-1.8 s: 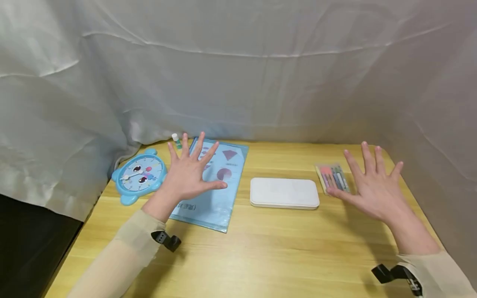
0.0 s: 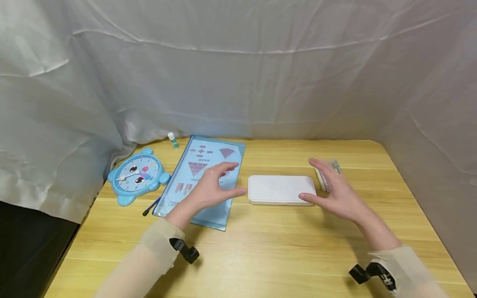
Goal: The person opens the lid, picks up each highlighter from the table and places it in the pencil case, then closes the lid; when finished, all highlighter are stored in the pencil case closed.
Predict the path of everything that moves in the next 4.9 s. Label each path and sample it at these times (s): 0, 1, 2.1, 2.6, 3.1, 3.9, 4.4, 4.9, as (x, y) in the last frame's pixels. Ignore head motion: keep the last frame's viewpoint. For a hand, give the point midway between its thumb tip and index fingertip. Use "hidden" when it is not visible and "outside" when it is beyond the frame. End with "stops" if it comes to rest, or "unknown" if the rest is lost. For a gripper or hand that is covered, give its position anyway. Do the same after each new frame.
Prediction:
left hand: (244, 177) (258, 187) (260, 188) (259, 186) stops
right hand: (306, 178) (291, 188) (284, 190) (285, 186) (289, 183) (300, 167) (305, 158) (305, 153)

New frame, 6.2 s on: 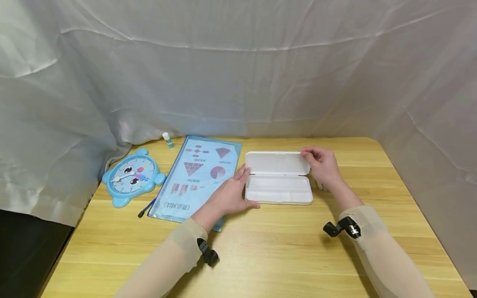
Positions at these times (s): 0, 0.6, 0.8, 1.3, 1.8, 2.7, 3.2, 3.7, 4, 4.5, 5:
yellow highlighter: (313, 169) (313, 169) (313, 169) (313, 169) (313, 169) (313, 169) (313, 174) (316, 170) (320, 164) (329, 152) (322, 145)
right hand: (301, 153) (301, 153) (302, 153) (301, 152) (311, 150) (317, 177) (315, 181) (319, 176) (324, 172) (334, 163) (329, 157)

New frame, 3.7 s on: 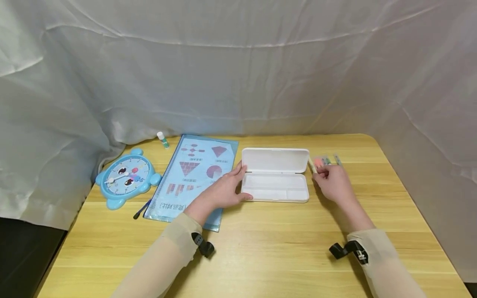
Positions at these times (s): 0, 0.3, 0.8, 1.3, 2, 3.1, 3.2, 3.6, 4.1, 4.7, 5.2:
yellow highlighter: (313, 168) (317, 161) (326, 150) (319, 143) (284, 159) (265, 184) stops
right hand: (316, 174) (321, 170) (330, 161) (326, 155) (293, 165) (276, 184) (275, 184) (285, 178) (318, 170) (320, 183) (319, 183)

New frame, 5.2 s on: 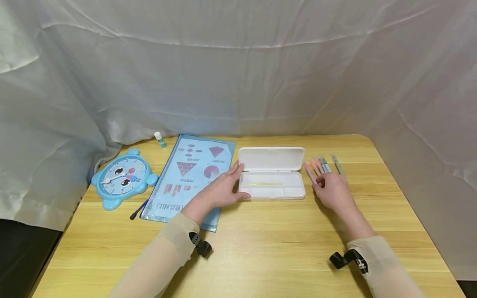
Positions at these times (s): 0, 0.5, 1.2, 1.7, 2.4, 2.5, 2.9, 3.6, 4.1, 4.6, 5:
pink highlighter: (312, 175) (318, 162) (311, 147) (285, 159) (264, 175) (264, 176) (263, 180) stops
right hand: (316, 183) (327, 172) (324, 158) (297, 163) (277, 176) (275, 177) (274, 181) (281, 174) (303, 166) (320, 169) (322, 176)

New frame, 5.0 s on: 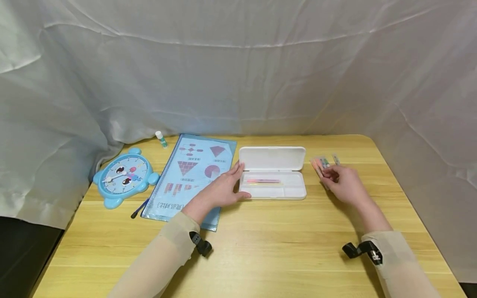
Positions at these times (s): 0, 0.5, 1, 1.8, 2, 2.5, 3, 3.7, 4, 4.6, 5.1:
coral orange highlighter: (318, 172) (318, 173) (316, 171) (320, 144) (311, 142) (284, 158) (264, 174) stops
right hand: (324, 176) (321, 180) (322, 178) (329, 154) (321, 152) (291, 162) (275, 175) (273, 177) (273, 178) (288, 170) (316, 165)

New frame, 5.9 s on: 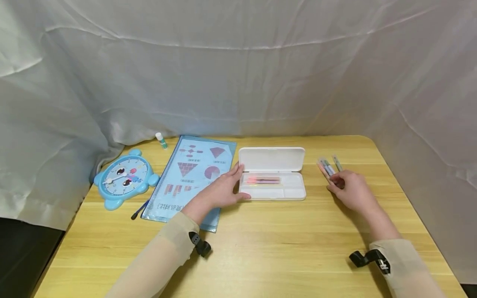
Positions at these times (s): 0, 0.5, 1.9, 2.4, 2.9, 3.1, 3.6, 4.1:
coral orange highlighter: (326, 174) (323, 176) (306, 143) (276, 157) (262, 173) stops
right hand: (329, 184) (328, 185) (317, 152) (285, 161) (272, 173) (271, 175) stops

